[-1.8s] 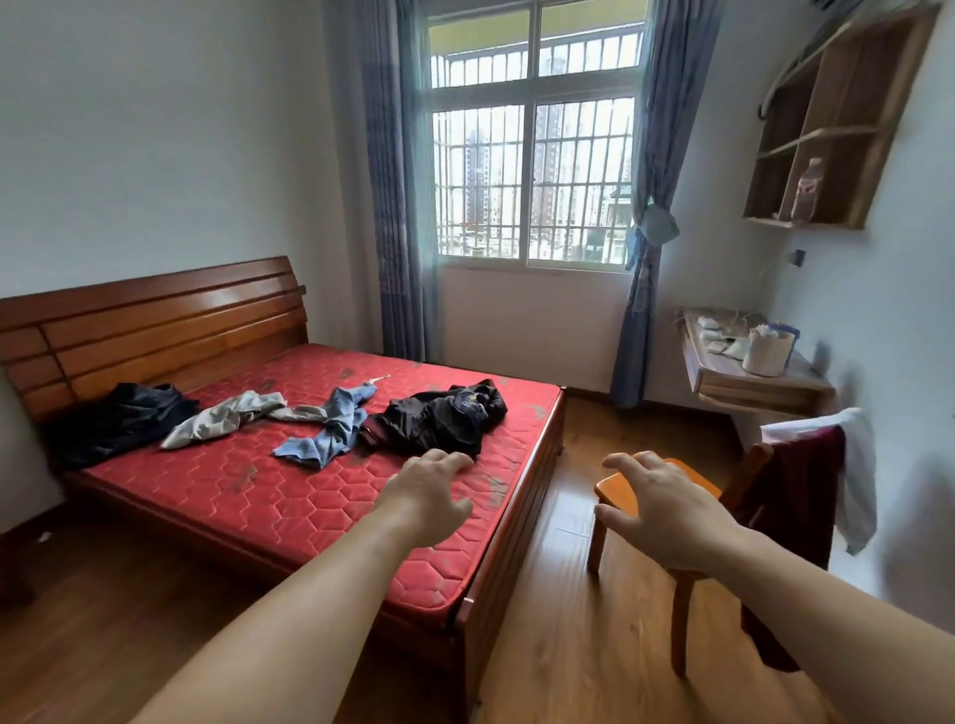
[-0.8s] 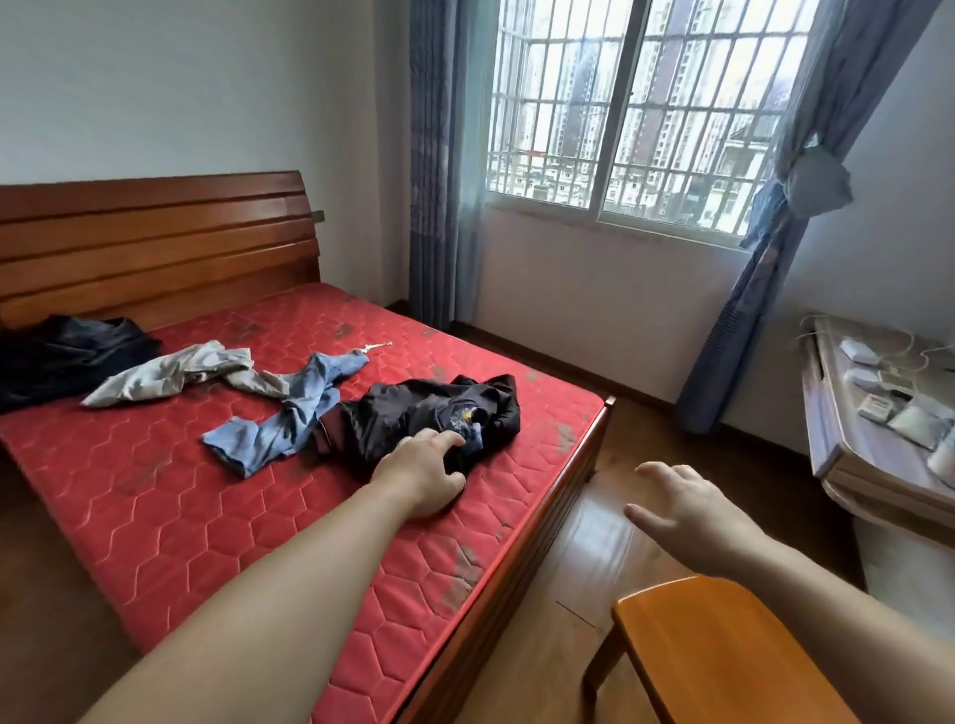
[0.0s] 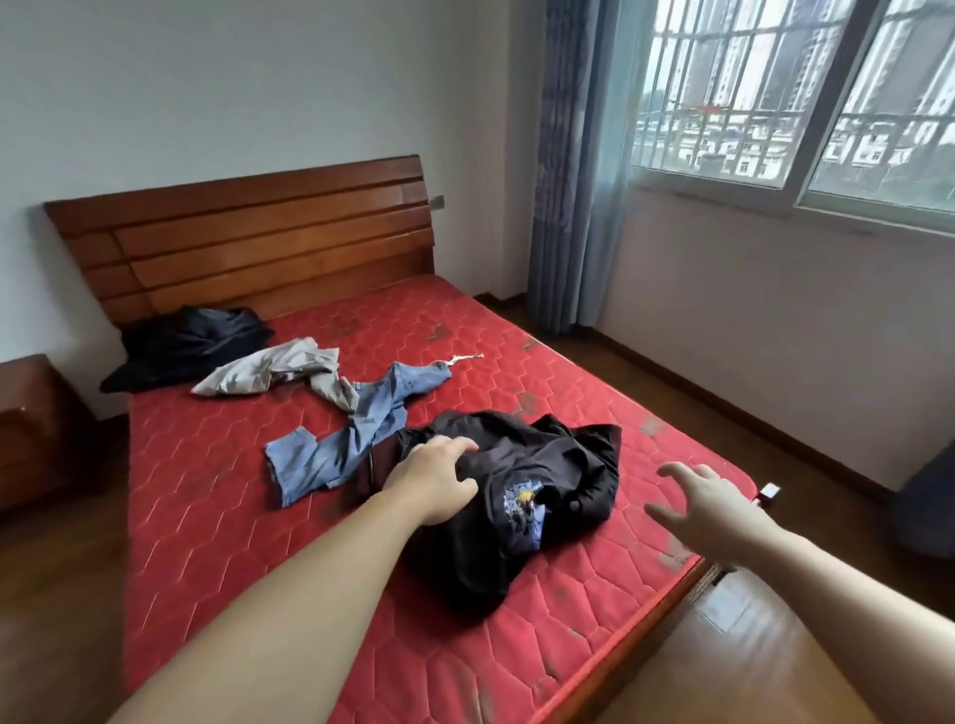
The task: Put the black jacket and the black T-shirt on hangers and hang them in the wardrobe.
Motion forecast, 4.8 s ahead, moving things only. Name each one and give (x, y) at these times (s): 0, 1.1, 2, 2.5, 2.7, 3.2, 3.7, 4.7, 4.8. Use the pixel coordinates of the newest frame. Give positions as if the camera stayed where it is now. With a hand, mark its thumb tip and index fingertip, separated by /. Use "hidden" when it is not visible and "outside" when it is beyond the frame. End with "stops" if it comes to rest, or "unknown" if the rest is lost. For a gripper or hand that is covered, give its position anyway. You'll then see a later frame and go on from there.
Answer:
maroon jacket with black lining: (500, 490) (498, 483) (524, 446) (531, 448) (532, 442) (488, 488) (449, 473) (430, 467) (438, 466)
left hand: (471, 480)/(477, 445) (526, 538)/(493, 498) (510, 361)/(511, 366) (484, 374)/(474, 375) (478, 314)/(504, 354) (447, 383)/(444, 381) (414, 375)/(418, 380) (318, 322)/(324, 336) (322, 344)/(309, 361)
right hand: (638, 502)/(655, 469) (536, 502)/(527, 498) (555, 407)/(555, 408) (535, 309)/(529, 330) (519, 302)/(512, 311) (497, 401)/(510, 411) (465, 374)/(477, 370) (442, 333)/(473, 335) (436, 313)/(462, 316)

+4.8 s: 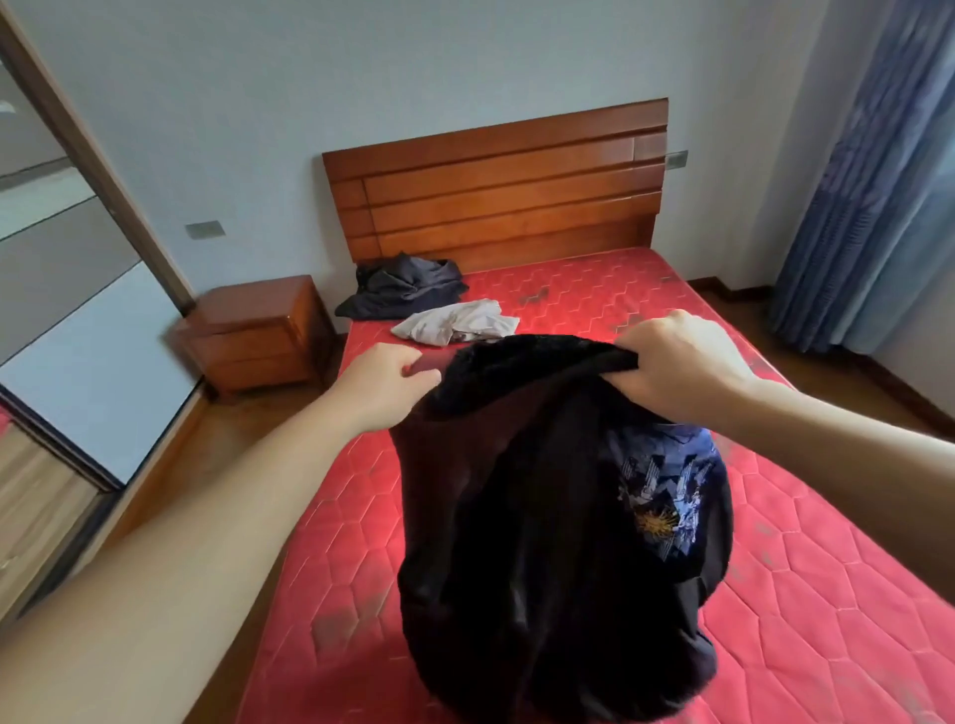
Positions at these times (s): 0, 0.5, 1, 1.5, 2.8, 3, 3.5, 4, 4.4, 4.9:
maroon jacket with black lining: (560, 530) (579, 535) (546, 524) (546, 540) (511, 600) (503, 614) (529, 515) (483, 496) (451, 520) (493, 527)
left hand: (440, 369)/(423, 385) (529, 381)/(520, 390) (502, 357)/(520, 339) (448, 355)/(468, 333) (442, 442)/(445, 440) (440, 443)/(450, 436) (421, 453)/(415, 422) (439, 323)/(425, 276) (437, 401)/(454, 382) (402, 454)/(391, 456)
right hand: (596, 360)/(635, 371) (592, 409)/(637, 408) (605, 471)/(627, 476) (548, 521)/(592, 482) (583, 551)/(583, 506) (543, 526)/(550, 520) (590, 324)/(551, 281) (593, 308)/(607, 294) (496, 290)/(489, 285) (388, 259)/(404, 277)

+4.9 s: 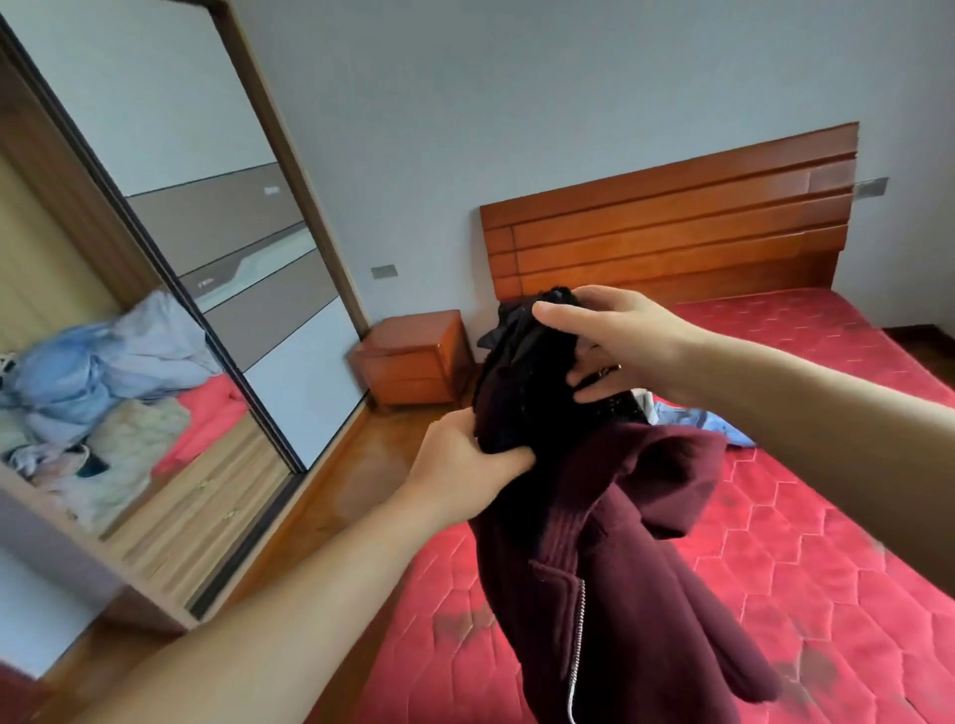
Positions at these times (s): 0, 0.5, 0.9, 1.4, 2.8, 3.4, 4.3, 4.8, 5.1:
maroon jacket with black lining: (597, 530) (340, 515) outside outside outside outside outside outside outside
left hand: (527, 457)/(518, 457) (316, 452)/(317, 439) outside outside outside outside outside outside outside
right hand: (530, 307)/(540, 320) (320, 335)/(314, 351) outside outside outside outside outside outside outside

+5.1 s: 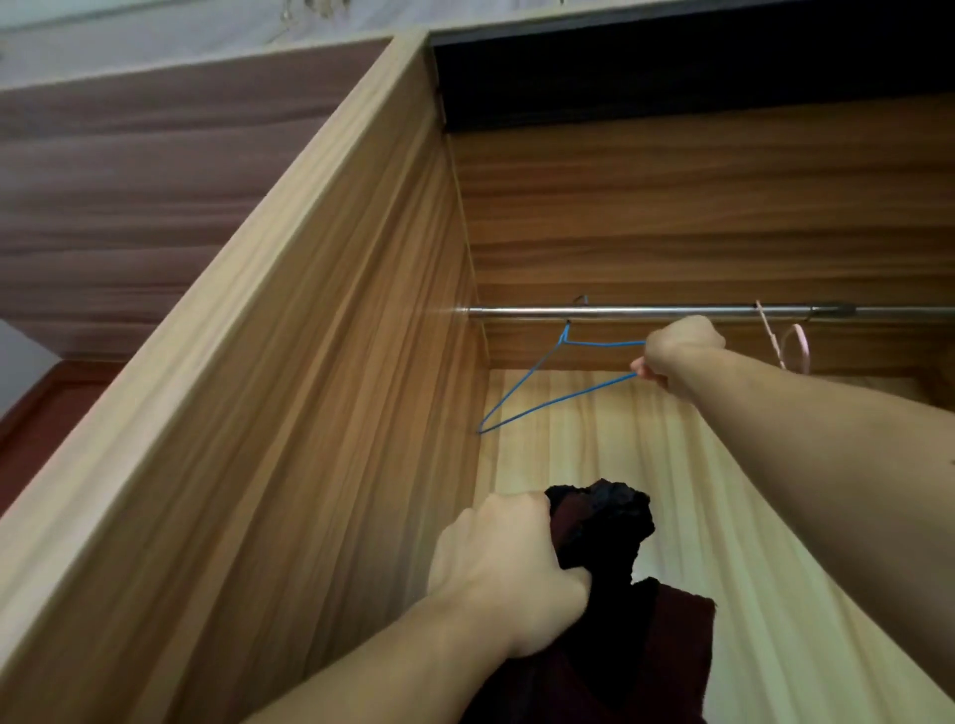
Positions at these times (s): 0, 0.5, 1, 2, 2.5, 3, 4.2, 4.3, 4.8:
maroon jacket with black lining: (619, 634) (647, 651) outside hidden hidden hidden hidden hidden hidden
blue wire hanger: (569, 369) (558, 379) (638, 561) hidden hidden hidden hidden hidden hidden
left hand: (572, 569)/(546, 544) (603, 609)/(570, 584) (609, 651)/(571, 619) unknown
right hand: (663, 351)/(645, 361) (630, 362)/(627, 353) (630, 598)/(637, 611) unknown

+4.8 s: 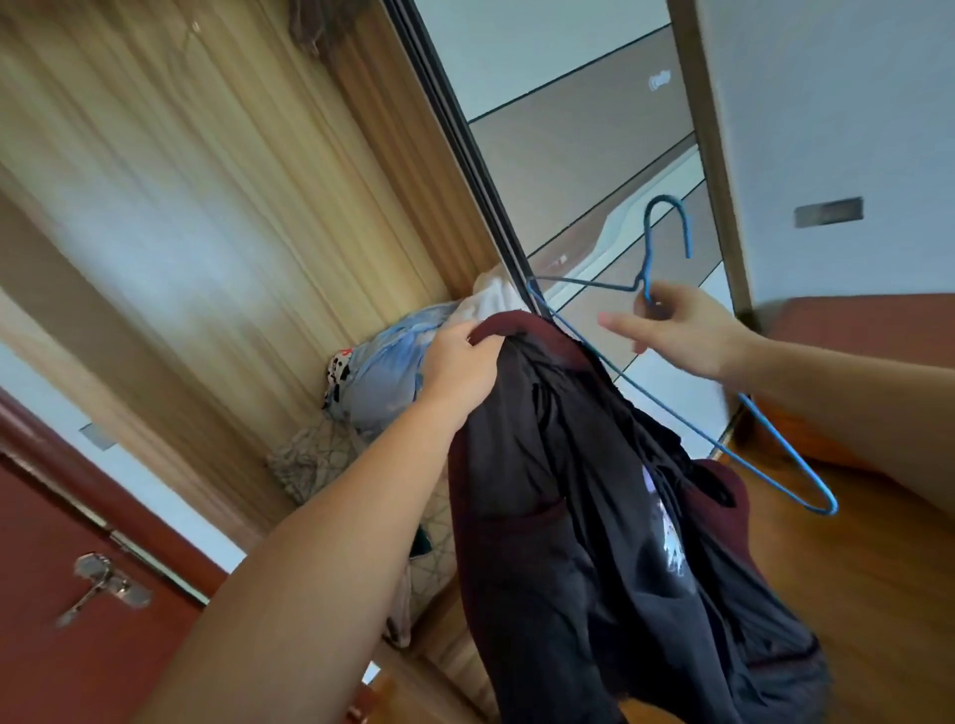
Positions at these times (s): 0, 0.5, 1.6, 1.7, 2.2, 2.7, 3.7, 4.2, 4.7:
maroon jacket with black lining: (604, 537) (575, 530) (532, 525) (525, 525) (576, 515) (633, 506) (525, 528) (508, 518) (564, 507)
blue wire hanger: (664, 366) (703, 392) (667, 431) (685, 439) (632, 441) (660, 401) (514, 326) (437, 400) (509, 377)
left hand: (499, 326)/(503, 349) (465, 349)/(479, 342) (382, 303)/(398, 287) (372, 307)/(386, 291) (433, 304)/(455, 267) (507, 353)/(528, 288) (459, 313)/(462, 299) (367, 408)/(369, 385) (458, 374)/(457, 357)
right hand: (601, 310)/(639, 329) (679, 316)/(721, 342) (638, 372)/(685, 397) (653, 367)/(706, 391) (607, 352)/(645, 376) (622, 309)/(676, 336) (618, 485)/(610, 448) (635, 335)/(627, 334) (565, 301)/(555, 301)

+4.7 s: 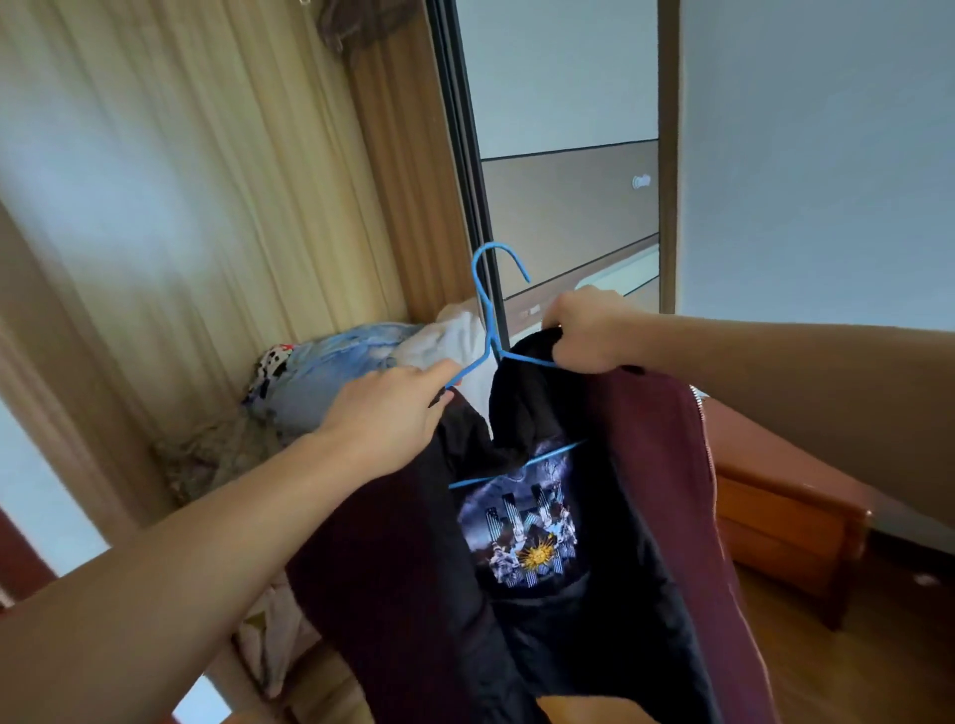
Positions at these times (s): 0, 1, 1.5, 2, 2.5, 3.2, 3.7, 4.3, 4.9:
maroon jacket with black lining: (530, 552) (546, 563) (573, 553) (589, 551) (550, 538) (506, 547) (497, 455) (427, 217) (286, 74)
blue wire hanger: (500, 406) (501, 416) (515, 418) (525, 412) (501, 383) (466, 403) (428, 334) (336, 49) outside
left hand: (449, 392)/(449, 375) (371, 436)/(357, 380) (385, 396)/(398, 371) (441, 377)/(434, 359) (431, 322)/(435, 319) (404, 360)/(405, 364) (354, 290)/(362, 273) (255, 132)/(199, 72) (195, 12)/outside
right hand: (569, 345)/(554, 342) (444, 356)/(448, 377) (472, 349)/(468, 361) (460, 343)/(467, 360) (686, 419)/(731, 402) (573, 375)/(588, 361) (554, 327)/(583, 355) (461, 6)/(497, 68) outside

